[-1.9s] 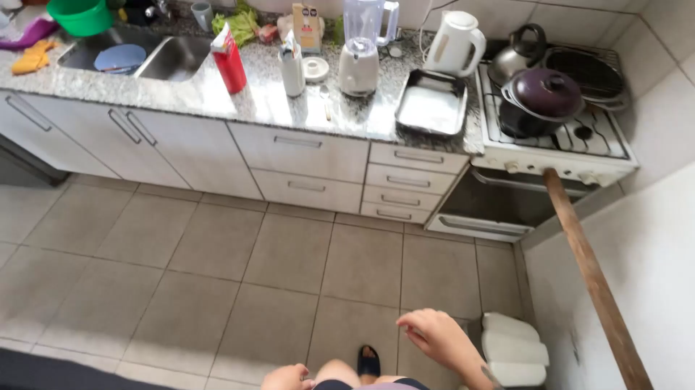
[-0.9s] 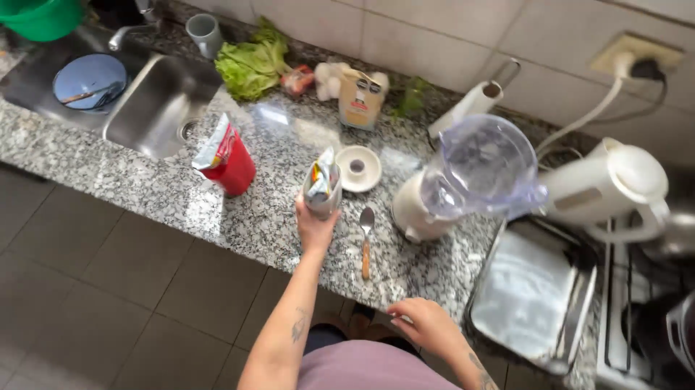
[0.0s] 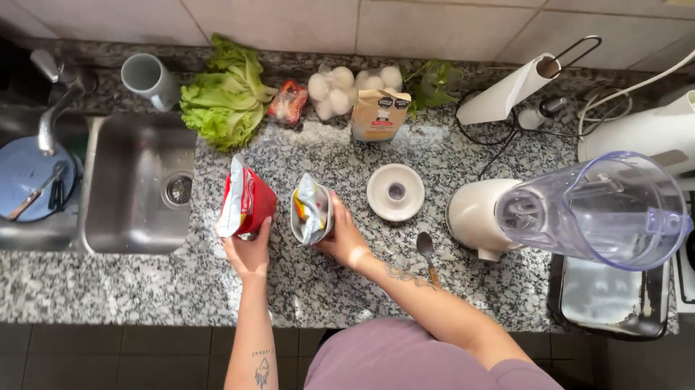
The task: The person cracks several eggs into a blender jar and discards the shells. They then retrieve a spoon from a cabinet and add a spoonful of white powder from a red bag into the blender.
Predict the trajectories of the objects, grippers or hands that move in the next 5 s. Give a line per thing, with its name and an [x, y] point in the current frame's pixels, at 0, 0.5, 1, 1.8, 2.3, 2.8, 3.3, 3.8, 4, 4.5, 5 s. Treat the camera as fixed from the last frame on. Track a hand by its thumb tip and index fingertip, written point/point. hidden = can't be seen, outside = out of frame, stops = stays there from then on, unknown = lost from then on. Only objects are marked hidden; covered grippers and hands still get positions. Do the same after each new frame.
round white blender lid: [395, 192] [395, 194] [423, 193] [417, 228] [400, 238] [346, 261] [357, 259] stops
wooden-handled spoon: [429, 258] [429, 258] [429, 258] [429, 258] [429, 258] [429, 258] [427, 263] [390, 170] [388, 178] stops
white blender with clear jar: [554, 214] [554, 214] [554, 214] [554, 214] [554, 214] [554, 214] [554, 214] [561, 215] [564, 218] [570, 217] [558, 214]
left hand: [272, 219]/[228, 217] [272, 253]/[250, 242] [315, 285]/[314, 277] [321, 298]/[321, 293] [367, 295]/[365, 268] [381, 313]/[372, 314] [439, 286]/[437, 274] [448, 185]/[446, 174] [492, 237]/[484, 200] [505, 251]/[502, 188] [485, 245]/[471, 205]
right hand: [310, 244]/[333, 189] [394, 206]/[396, 186] [434, 201]/[422, 191] [416, 239]/[399, 210] [383, 268]/[378, 232] [347, 276]/[341, 251] [521, 276]/[521, 269] [541, 248]/[566, 223] [543, 230]/[545, 208] [577, 216]/[516, 211] [505, 243]/[529, 198]

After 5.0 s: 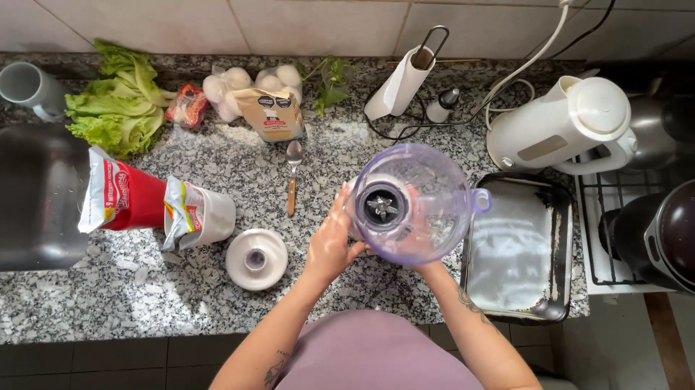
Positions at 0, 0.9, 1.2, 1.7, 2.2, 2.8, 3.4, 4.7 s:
white blender with clear jar: [404, 206] [378, 220] [371, 218] stops
tan paper flour bag: [270, 114] [270, 114] [284, 114] [194, 246] [269, 248] [257, 258] stops
left hand: [372, 241]/[353, 201] [293, 164]/[292, 146] [244, 109]/[257, 105] [75, 190]/[82, 173] [58, 302]/[118, 297] [135, 281]/[161, 281] [173, 273]/[168, 271] [189, 270]/[169, 268]
right hand: [380, 238]/[416, 192] [371, 255]/[417, 198] [391, 307]/[402, 280] [270, 306]/[240, 221] [258, 311]/[278, 254] [266, 305]/[283, 248] [267, 297]/[284, 254] [264, 297]/[281, 255]

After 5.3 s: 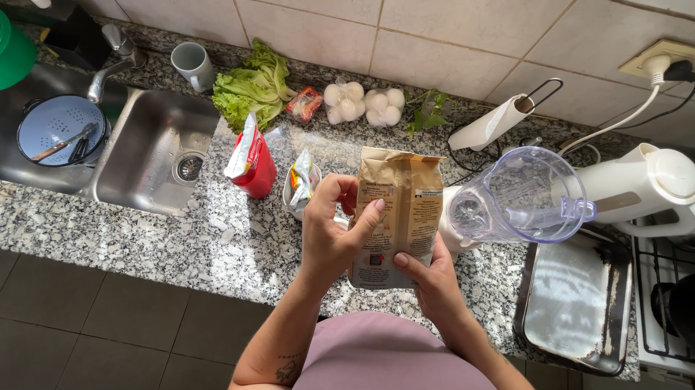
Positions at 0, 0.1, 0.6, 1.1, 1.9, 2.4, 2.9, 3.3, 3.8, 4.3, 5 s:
left hand: [381, 200]/[361, 197] [381, 201]/[362, 198] [380, 201]/[361, 197] [379, 199]/[360, 196] [364, 184]/[360, 191] [360, 184]/[363, 194] [359, 187]/[361, 199] [358, 185]/[360, 198] [357, 184]/[357, 194] [422, 300]/[437, 252] [362, 351]/[391, 339]

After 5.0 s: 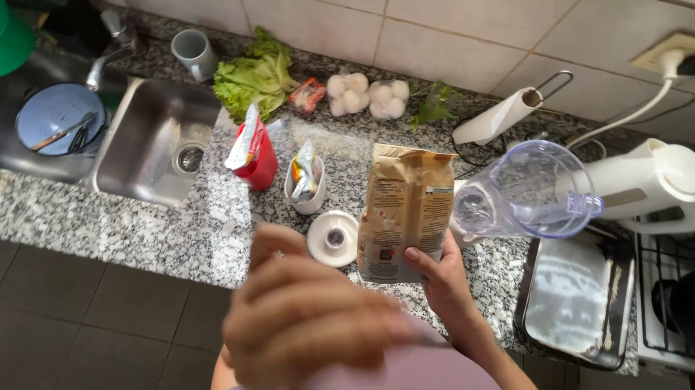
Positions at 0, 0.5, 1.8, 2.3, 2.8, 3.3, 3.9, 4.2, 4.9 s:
left hand: [378, 343]/[406, 331] [390, 275]/[378, 202] [391, 229]/[364, 226] [391, 217]/[368, 228] [374, 207]/[367, 211] [372, 204]/[374, 214] [382, 221]/[370, 215] [393, 238]/[370, 221] [391, 235]/[369, 219]

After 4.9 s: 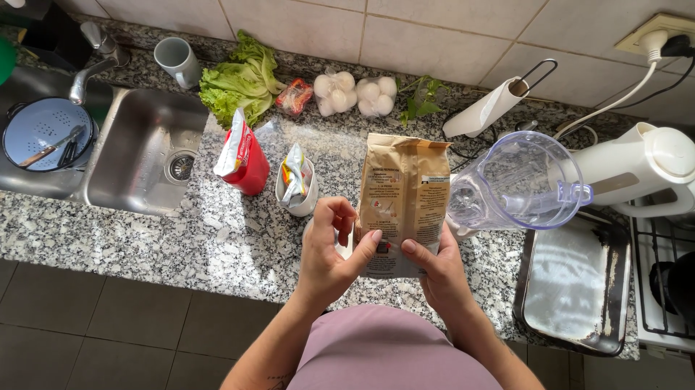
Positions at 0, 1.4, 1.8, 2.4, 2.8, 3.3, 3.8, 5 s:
tan paper flour bag: [403, 206] [401, 206] [401, 206] [401, 206] [401, 202] [407, 184] [399, 219] [331, 126]
left hand: [379, 233]/[356, 218] [379, 231]/[355, 214] [384, 234]/[354, 213] [388, 240]/[353, 213] [388, 236]/[354, 209] [398, 222]/[368, 187] [384, 205]/[384, 203] [309, 149]/[312, 139]
right hand: [403, 240]/[413, 214] [399, 241]/[412, 214] [399, 241]/[412, 214] [400, 239]/[412, 214] [400, 234]/[412, 210] [402, 218]/[414, 196] [385, 243]/[400, 216] [373, 93]/[375, 81]

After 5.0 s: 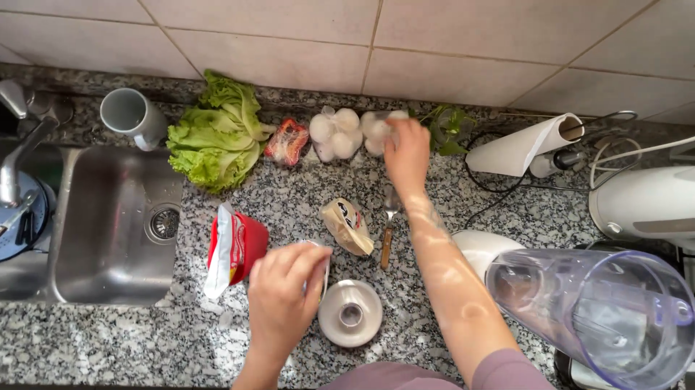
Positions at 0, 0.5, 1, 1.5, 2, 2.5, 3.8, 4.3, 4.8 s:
tan paper flour bag: [349, 226] [340, 213] [325, 194] [318, 199] stops
clear bag of white eggs: [336, 133] [336, 133] [328, 134] [352, 163] [407, 301] [407, 294] [404, 296] stops
clear bag of white eggs: [381, 131] [378, 133] [391, 158] stops
left hand: [324, 263]/[326, 249] [318, 193]/[325, 198] [311, 200]/[307, 187] [325, 284]/[321, 275] [403, 303]/[405, 286] [401, 294]/[403, 287] [404, 293]/[400, 289] [402, 288]/[399, 283] [396, 288]/[398, 280]
right hand: [385, 139]/[386, 124] [376, 144]/[379, 123] [333, 123]/[330, 111] [367, 171]/[373, 162] [410, 296]/[415, 294] [416, 300]/[418, 280] [409, 293]/[413, 290] [412, 292]/[413, 286] [411, 289]/[420, 287]

